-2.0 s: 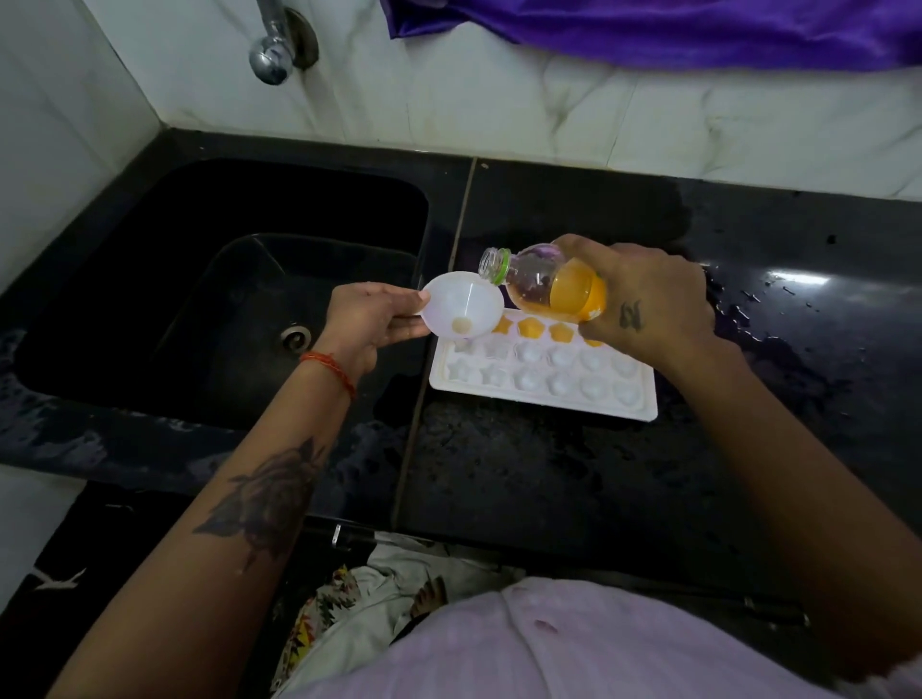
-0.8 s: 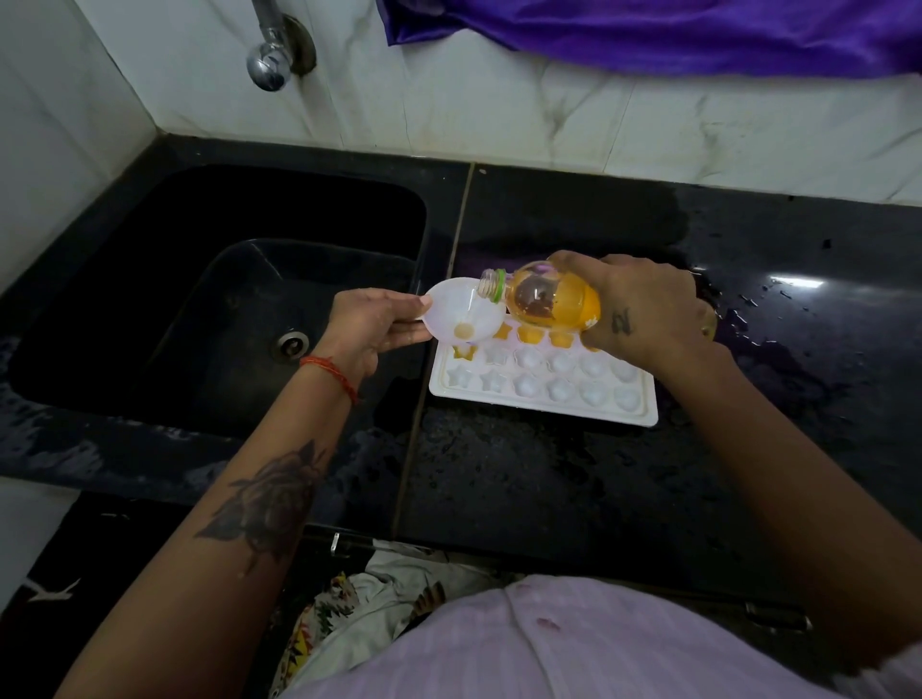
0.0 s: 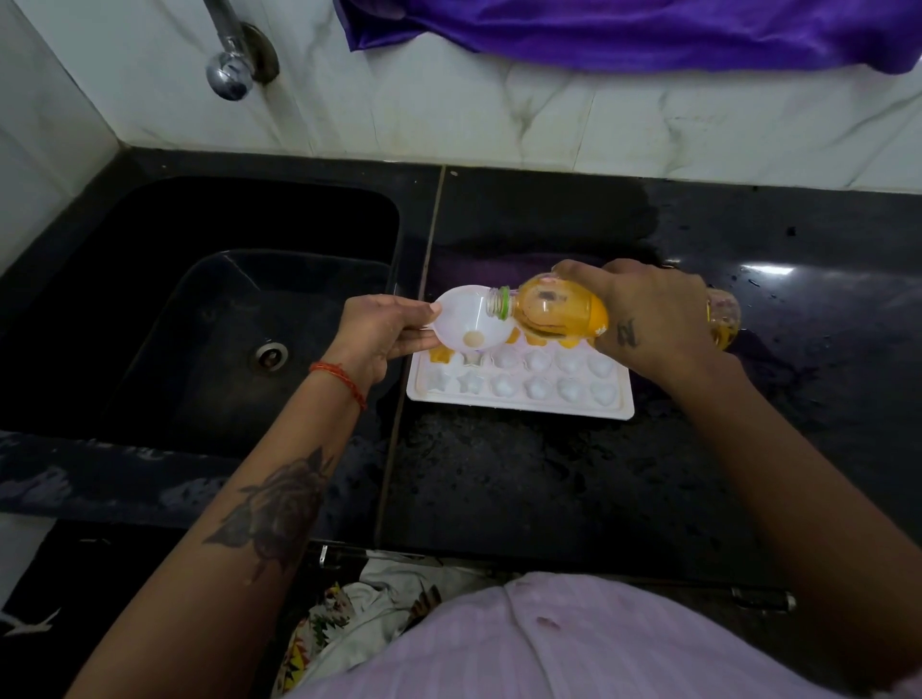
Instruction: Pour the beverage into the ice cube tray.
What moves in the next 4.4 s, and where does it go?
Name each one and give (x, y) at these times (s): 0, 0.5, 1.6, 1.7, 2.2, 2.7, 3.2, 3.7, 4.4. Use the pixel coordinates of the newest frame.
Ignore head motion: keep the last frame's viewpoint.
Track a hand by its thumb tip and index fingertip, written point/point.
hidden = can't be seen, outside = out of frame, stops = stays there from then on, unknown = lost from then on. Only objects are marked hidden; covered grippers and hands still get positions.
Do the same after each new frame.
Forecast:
clear plastic bottle with yellow label: (605, 311) (605, 312) (644, 322) (645, 322) (644, 318) (681, 341) (688, 340) (691, 339) (732, 346)
small white funnel: (471, 319) (470, 318) (507, 320) (507, 320) (513, 309) (543, 324) (545, 325) (551, 320) (583, 324)
left hand: (439, 312)/(433, 314) (439, 310)/(433, 312) (479, 311)/(469, 313) (478, 312)/(469, 313) (480, 299)/(471, 302) (512, 312)/(503, 315) (514, 313)/(506, 315) (519, 309)/(512, 311) (556, 313)/(547, 314)
right hand: (577, 318)/(558, 255) (584, 322)/(559, 256) (615, 333)/(599, 266) (614, 332)/(597, 265) (616, 346)/(612, 261) (659, 352)/(646, 276) (671, 346)/(645, 275) (663, 351)/(652, 274) (710, 359)/(695, 282)

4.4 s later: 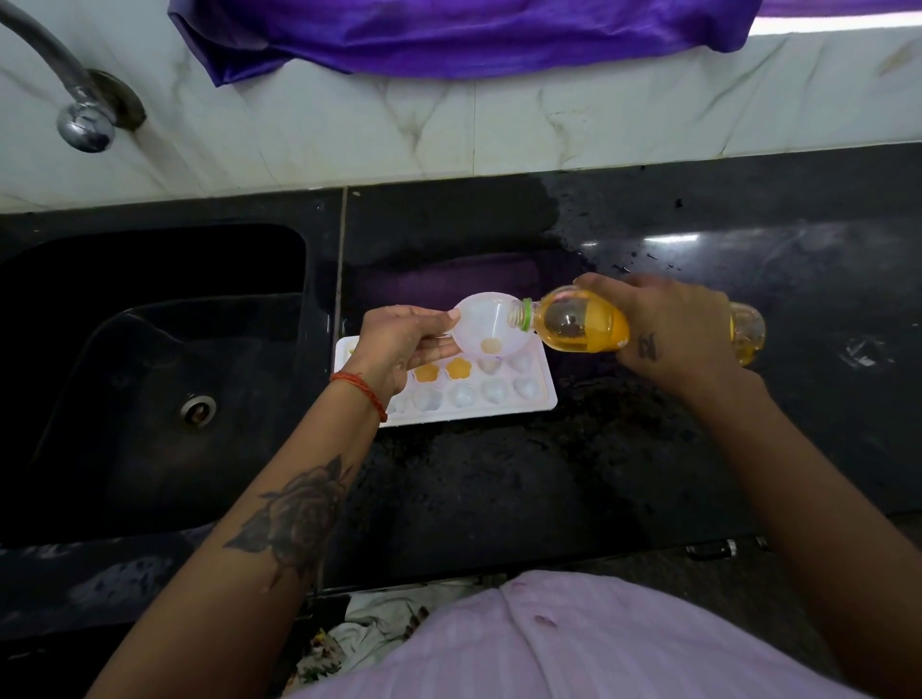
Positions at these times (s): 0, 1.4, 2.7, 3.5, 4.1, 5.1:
clear plastic bottle with yellow label: (627, 323) (639, 321) (646, 322) (481, 338) (470, 348) (475, 345)
small white funnel: (490, 326) (507, 316) (517, 319) (353, 356) (344, 375) (345, 368)
left hand: (462, 319)/(454, 322) (475, 307)/(468, 311) (486, 311)/(478, 315) (312, 353)/(309, 360) (309, 374)/(301, 379) (305, 366)/(300, 373)
right hand: (611, 338)/(583, 269) (615, 341)/(601, 263) (615, 340)/(607, 262) (471, 361)/(431, 286) (469, 357)/(413, 300) (470, 366)/(424, 293)

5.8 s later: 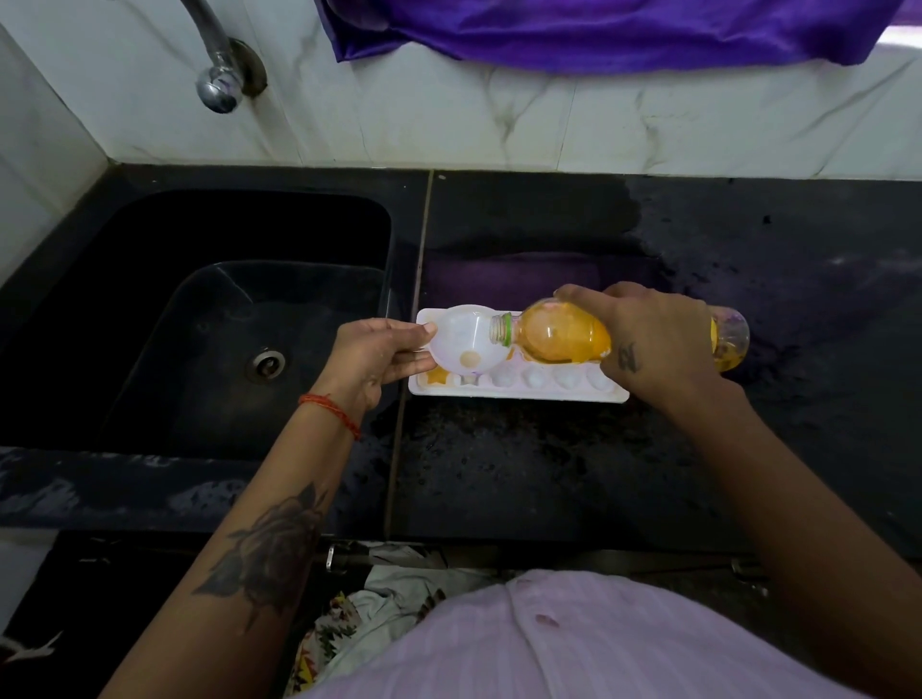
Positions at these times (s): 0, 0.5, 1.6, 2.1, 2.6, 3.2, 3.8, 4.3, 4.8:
clear plastic bottle with yellow label: (608, 334) (608, 332) (651, 342) (652, 342) (696, 353) (698, 348) (707, 349) (739, 359) (745, 351)
small white funnel: (470, 340) (470, 339) (508, 338) (518, 332) (548, 339) (549, 338) (566, 332) (593, 341) (589, 339)
left hand: (437, 331)/(428, 336) (438, 330)/(429, 335) (476, 329)/(464, 331) (484, 323)/(475, 327) (515, 327)/(505, 328) (516, 327)/(505, 328) (530, 321)/(523, 323) (559, 326)/(549, 329) (556, 325)/(545, 327)
right hand: (603, 334)/(562, 273) (599, 335)/(561, 271) (638, 346)/(607, 277) (626, 354)/(612, 280) (675, 358)/(653, 285) (683, 350)/(650, 281) (682, 357)/(668, 282) (711, 361)/(694, 292) (723, 352)/(692, 286)

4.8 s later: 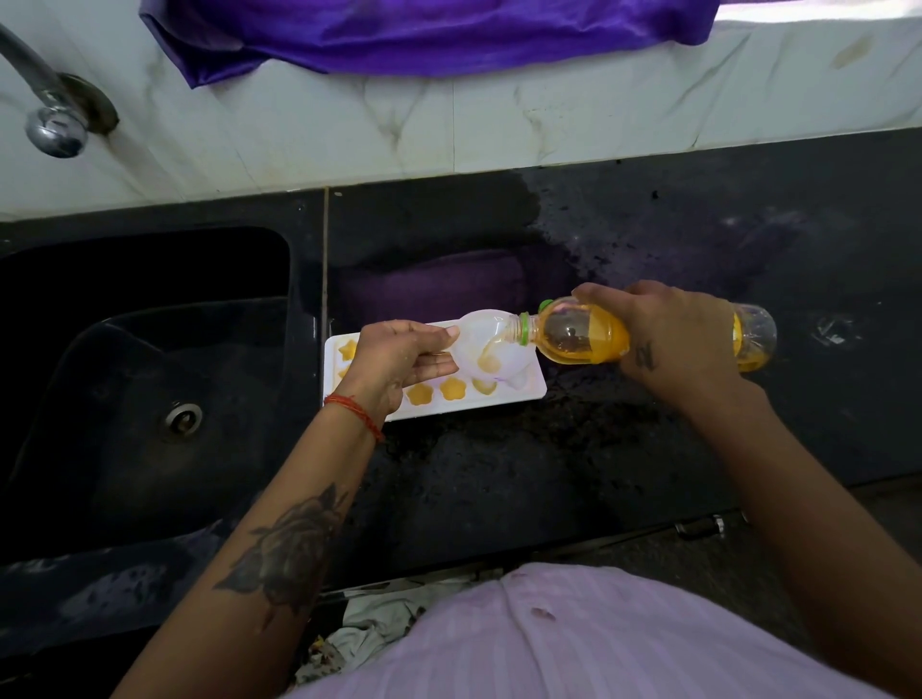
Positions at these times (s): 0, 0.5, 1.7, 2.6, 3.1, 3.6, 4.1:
clear plastic bottle with yellow label: (634, 333) (634, 334) (664, 337) (542, 186) (502, 211) (502, 213) (504, 219)
small white funnel: (490, 344) (497, 337) (524, 341) (417, 247) (381, 262) (361, 266) (361, 266)
green bottle cap: (546, 306) (546, 306) (546, 306) (546, 306) (546, 306) (546, 306) (563, 207)
left hand: (459, 334)/(449, 338) (465, 327)/(457, 331) (492, 330)/(481, 332) (382, 253)/(378, 251) (354, 274)/(348, 267) (457, 223)/(418, 173) (542, 212)/(498, 143)
right hand: (618, 335)/(579, 276) (606, 340)/(588, 272) (645, 341)/(615, 278) (508, 231)/(536, 144) (472, 243)/(510, 171) (542, 293)/(537, 259) (555, 225)/(548, 199)

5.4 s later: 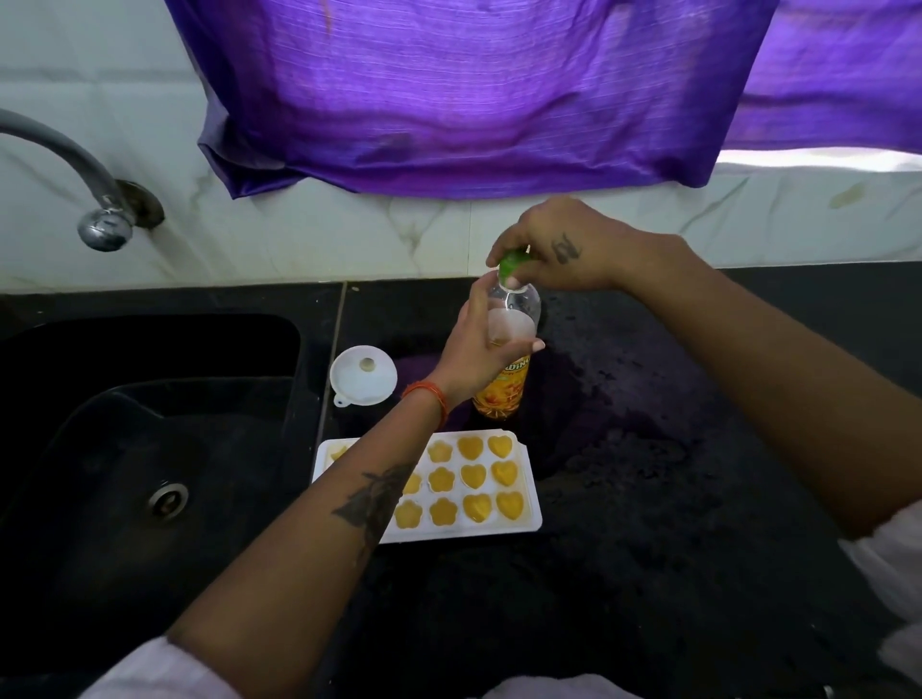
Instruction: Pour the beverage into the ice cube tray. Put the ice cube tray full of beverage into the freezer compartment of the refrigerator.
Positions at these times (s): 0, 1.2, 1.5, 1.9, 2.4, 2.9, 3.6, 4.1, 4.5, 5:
clear plastic bottle with yellow label: (506, 346) (503, 346) (502, 349) (498, 349) (503, 347) (511, 348) (510, 248) stops
small white funnel: (363, 375) (363, 375) (363, 375) (363, 375) (363, 375) (363, 375) (376, 374) (394, 357) (397, 299) (391, 300)
green bottle cap: (514, 265) (517, 268) (519, 266) (515, 267) (516, 268) (518, 268) (503, 165) stops
left hand: (541, 343)/(497, 275) (541, 349)/(502, 280) (544, 347)/(501, 278) (539, 349)/(500, 281) (540, 351)/(509, 276) (373, 323)/(350, 304) (376, 342)/(372, 358) (382, 345)/(389, 342) (388, 303)/(377, 289) (385, 310)/(372, 289)
right hand: (502, 272)/(489, 255) (496, 275)/(503, 255) (491, 262)/(526, 250) (495, 262)/(504, 242) (487, 250)/(527, 280) (472, 381)/(518, 327) (472, 259)/(511, 232) (473, 275)/(527, 257) (488, 334)/(518, 314) (488, 347)/(501, 329)

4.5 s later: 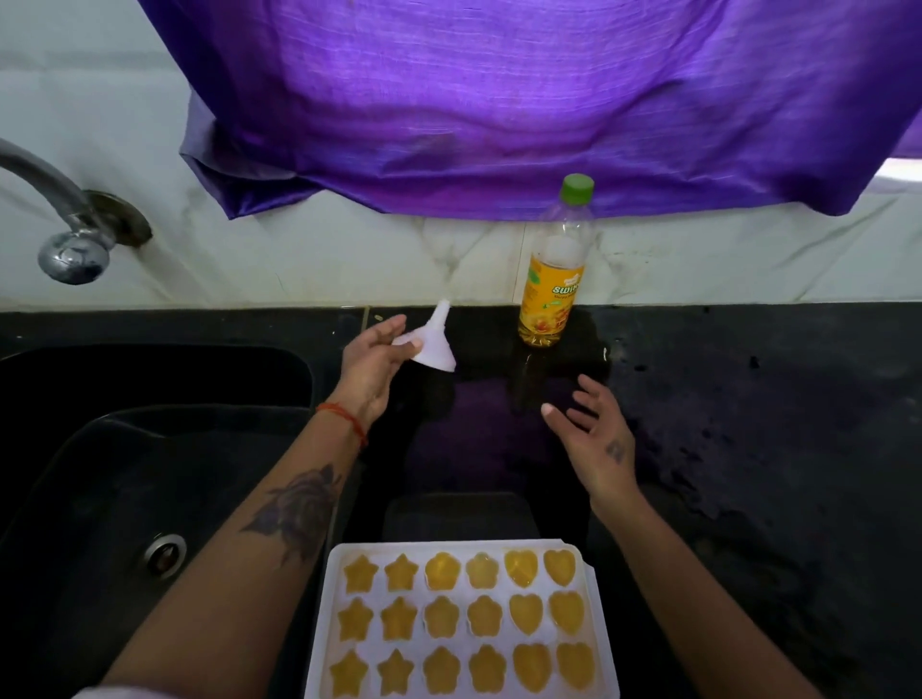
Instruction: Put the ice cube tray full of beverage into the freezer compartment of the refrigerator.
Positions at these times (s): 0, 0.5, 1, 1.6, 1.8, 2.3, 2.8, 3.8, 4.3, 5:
left hand: (418, 349)/(405, 326) (413, 352)/(399, 323) (396, 399)/(379, 355) outside outside unknown
right hand: (545, 404)/(582, 373) (543, 418)/(559, 391) (527, 459)/(543, 425) outside outside unknown

